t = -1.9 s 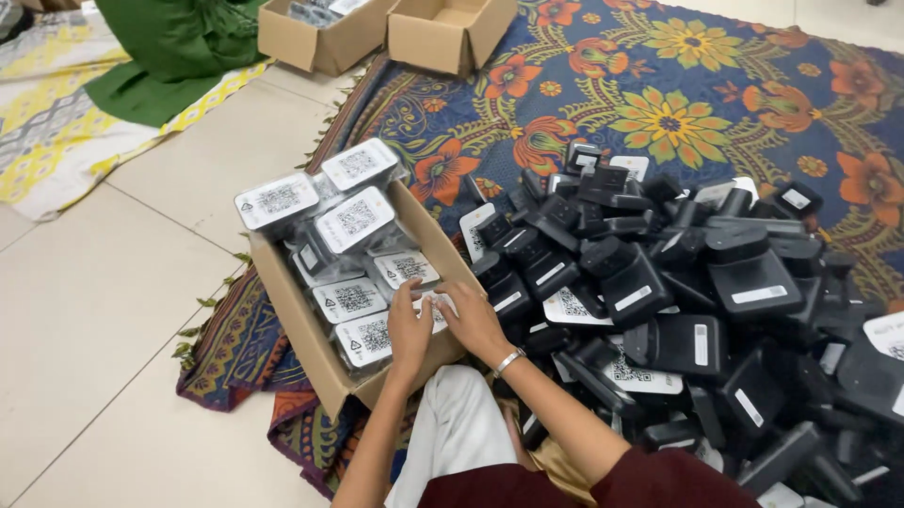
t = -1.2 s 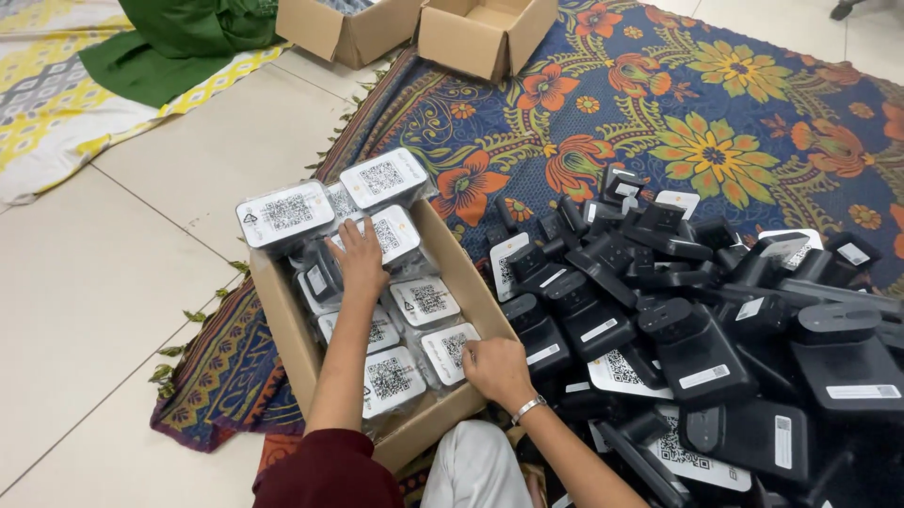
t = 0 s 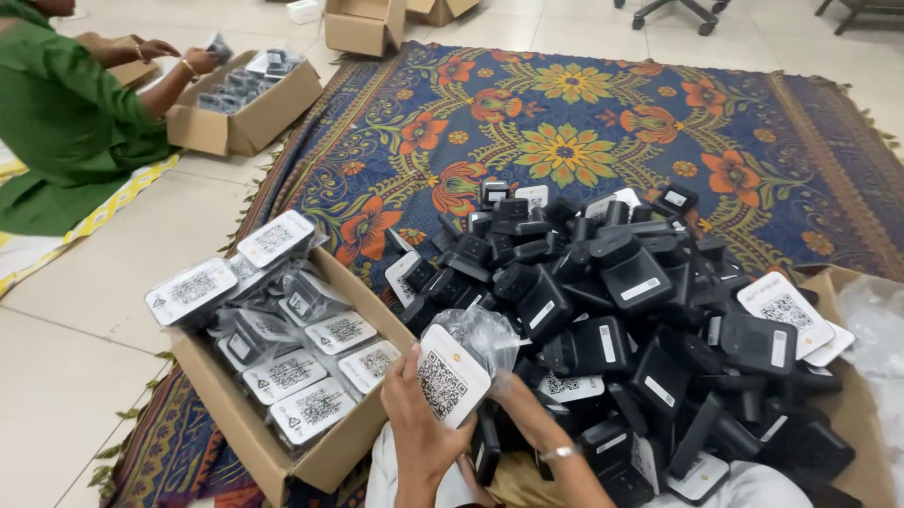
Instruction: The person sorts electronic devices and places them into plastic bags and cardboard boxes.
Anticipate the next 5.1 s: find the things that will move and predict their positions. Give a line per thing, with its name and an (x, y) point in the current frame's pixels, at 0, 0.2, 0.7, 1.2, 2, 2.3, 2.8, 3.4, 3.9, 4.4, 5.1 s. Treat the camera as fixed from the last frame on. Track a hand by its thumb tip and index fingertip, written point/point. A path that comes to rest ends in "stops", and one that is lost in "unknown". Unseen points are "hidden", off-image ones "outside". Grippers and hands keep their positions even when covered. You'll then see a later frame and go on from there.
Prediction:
black QR-code speaker device: (449, 378) (521, 387) (556, 418) (555, 425) (580, 418) (572, 407) (562, 384) (531, 197) (548, 206) (535, 213) (535, 213)
clear plastic bag: (473, 353) (543, 374) (594, 417) (612, 419) (598, 423) (585, 411) (510, 369) (452, 296) (462, 292) (468, 297) (597, 380)
left hand: (471, 407)/(412, 348) (530, 417)/(484, 353) (536, 449)/(551, 378) (543, 457)/(551, 386) (571, 461)/(600, 385) (537, 369)/(519, 332) (446, 326)/(465, 329) (385, 333)/(392, 319) (394, 330)/(404, 314) (400, 332)/(410, 314) (595, 385)/(583, 351)
right hand: (487, 380)/(472, 372) (609, 383)/(579, 379) (623, 387)/(624, 385) (725, 393)/(728, 387) (605, 423)/(598, 410) (614, 416)/(605, 406) (606, 394)/(594, 376) (536, 204)/(549, 194) (534, 217)/(536, 215) (535, 212)/(518, 200) (611, 387)/(611, 353)

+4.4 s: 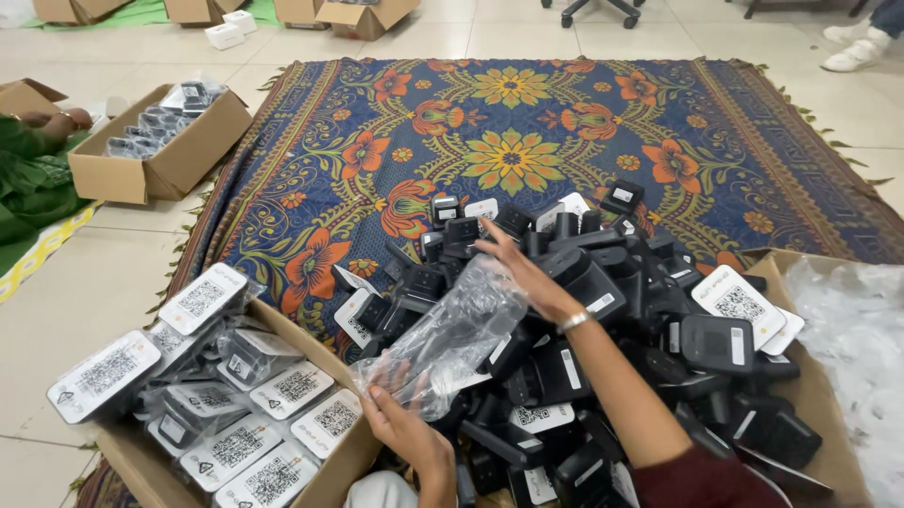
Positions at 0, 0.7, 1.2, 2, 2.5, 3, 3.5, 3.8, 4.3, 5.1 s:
clear plastic bag: (445, 339) (593, 419) (714, 440) (828, 398) hidden hidden hidden hidden hidden hidden
black QR-code speaker device: (254, 356) (254, 356) (254, 356) (254, 356) (254, 356) (254, 356) (254, 356) (254, 356) (254, 356) (229, 358)
clear plastic bag: (254, 353) (254, 353) (254, 353) (254, 353) (254, 353) (254, 353) (254, 353) (254, 353) (254, 353) (229, 356)
left hand: (373, 388)/(382, 364) (593, 424)/(576, 387) (712, 454)/(706, 416) (802, 497)/(791, 452) (759, 466)/(744, 427) (672, 435)/(656, 396) (581, 410)/(564, 374) (453, 415)/(434, 382) (281, 481)/(258, 464) (273, 366)/(221, 337)
right hand: (509, 240)/(487, 222) (610, 425)/(605, 388) (710, 482)/(718, 440) (812, 389)/(796, 364) (760, 390)/(755, 391) (809, 438)/(799, 395) (625, 405)/(609, 373) (459, 444)/(437, 426) (294, 492)/(287, 465) outside/(302, 475)

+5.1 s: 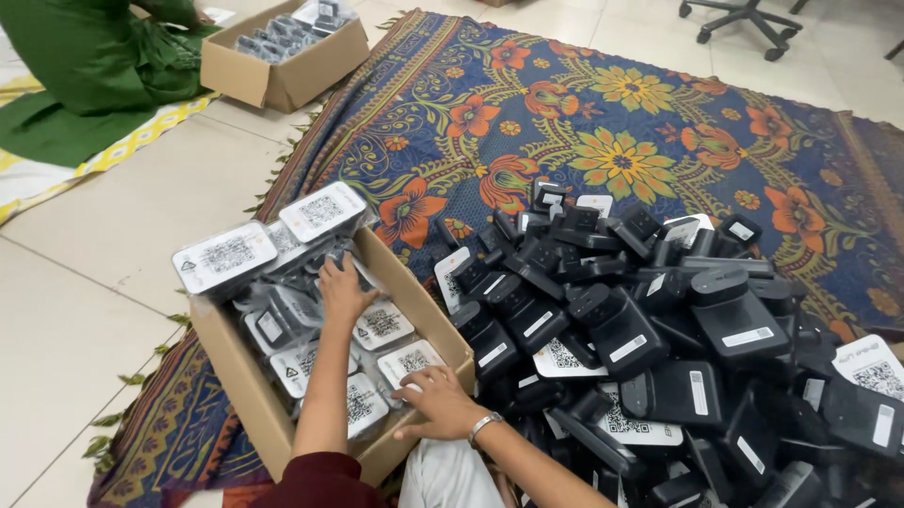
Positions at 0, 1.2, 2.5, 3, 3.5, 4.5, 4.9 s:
black QR-code speaker device: (343, 271) (488, 334) (612, 468) (591, 460) (585, 451) (628, 485) (628, 498)
clear plastic bag: (343, 270) (511, 316) (634, 473) (627, 469) (608, 455) (635, 484) (619, 489)
left hand: (379, 290)/(345, 251) (456, 347)/(454, 330) (579, 448)/(586, 436) (555, 434)/(565, 434) (546, 427)/(555, 421) (551, 433)/(563, 435) (533, 428)/(555, 434)
right hand: (397, 439)/(396, 395) (406, 432)/(401, 390) (839, 493)/(839, 479) (753, 503)/(752, 491) outside outside/(708, 486) outside/(708, 502)

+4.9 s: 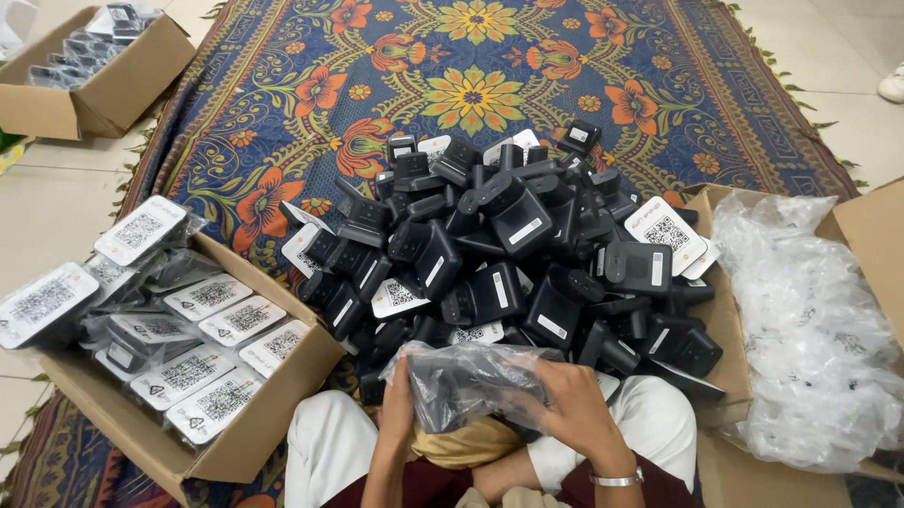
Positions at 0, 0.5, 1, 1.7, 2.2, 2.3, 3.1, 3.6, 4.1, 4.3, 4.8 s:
black QR-code speaker device: (473, 387) (590, 328) (648, 206) (634, 209) (642, 214) stops
clear plastic bag: (466, 382) (448, 361) (503, 327) (514, 328) (539, 311) (543, 310) (656, 347) (805, 325) (734, 304) (724, 313) hidden
left hand: (400, 358)/(427, 358) (375, 351)/(392, 351) (436, 343)/(444, 334) (457, 335)/(462, 324) (527, 310)/(526, 293) (535, 308)/(535, 293) (635, 339)/(645, 332) (717, 369)/(707, 344) (703, 360)/(693, 340) (697, 358)/(690, 339) (674, 349)/(669, 330)
right hand: (504, 394)/(510, 364) (619, 358)/(635, 341) (665, 216)/(666, 217) (640, 230)/(668, 233) (550, 344)/(559, 278) (545, 339)/(551, 293) (636, 392)/(646, 353) (789, 315)/(798, 298) (712, 300)/(710, 281) (701, 315)/(705, 291) (696, 316)/(697, 297)

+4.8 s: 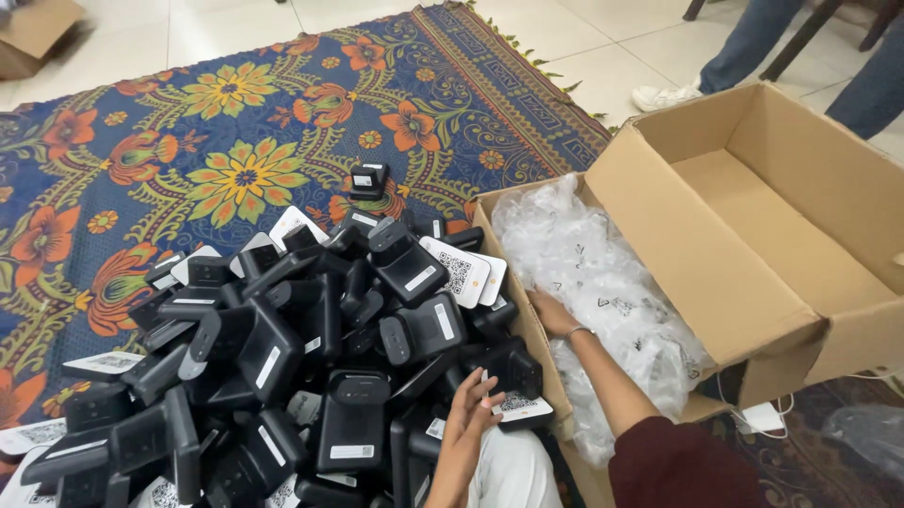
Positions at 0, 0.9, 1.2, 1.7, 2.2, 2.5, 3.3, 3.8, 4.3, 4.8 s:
black QR-code speaker device: hidden outside outside outside outside outside outside outside outside (336, 497)
clear plastic bag: hidden outside outside outside outside outside outside outside outside (339, 505)
left hand: (485, 398)/(480, 371) outside/(162, 502) outside outside outside outside outside outside/(238, 482) outside/(251, 478) outside/(278, 464)
right hand: (527, 310)/(521, 291) outside outside outside outside outside (273, 455)/(255, 455) (395, 426)/(388, 439) (396, 457)/(374, 439) (397, 435)/(399, 443)

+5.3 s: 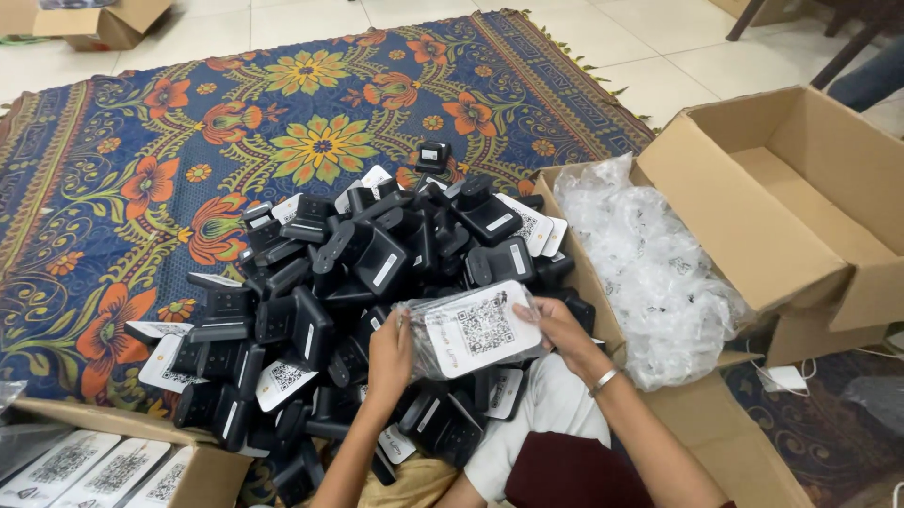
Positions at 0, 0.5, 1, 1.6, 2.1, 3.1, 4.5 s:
black QR-code speaker device: (480, 327) (572, 233) (552, 253) (577, 279) (577, 279) (577, 279) hidden
clear plastic bag: (449, 334) (444, 277) (475, 285) (549, 293) (613, 283) (631, 275) hidden
left hand: (406, 311)/(410, 317) (384, 290)/(393, 283) (424, 299)/(424, 291) (523, 299)/(513, 285) (588, 304)/(580, 282) (560, 298)/(554, 278) outside
right hand: (516, 306)/(505, 315) (569, 261)/(585, 254) (545, 300)/(558, 268) (540, 321)/(548, 274) (592, 288)/(586, 281) (604, 304)/(598, 290) outside/(123, 488)

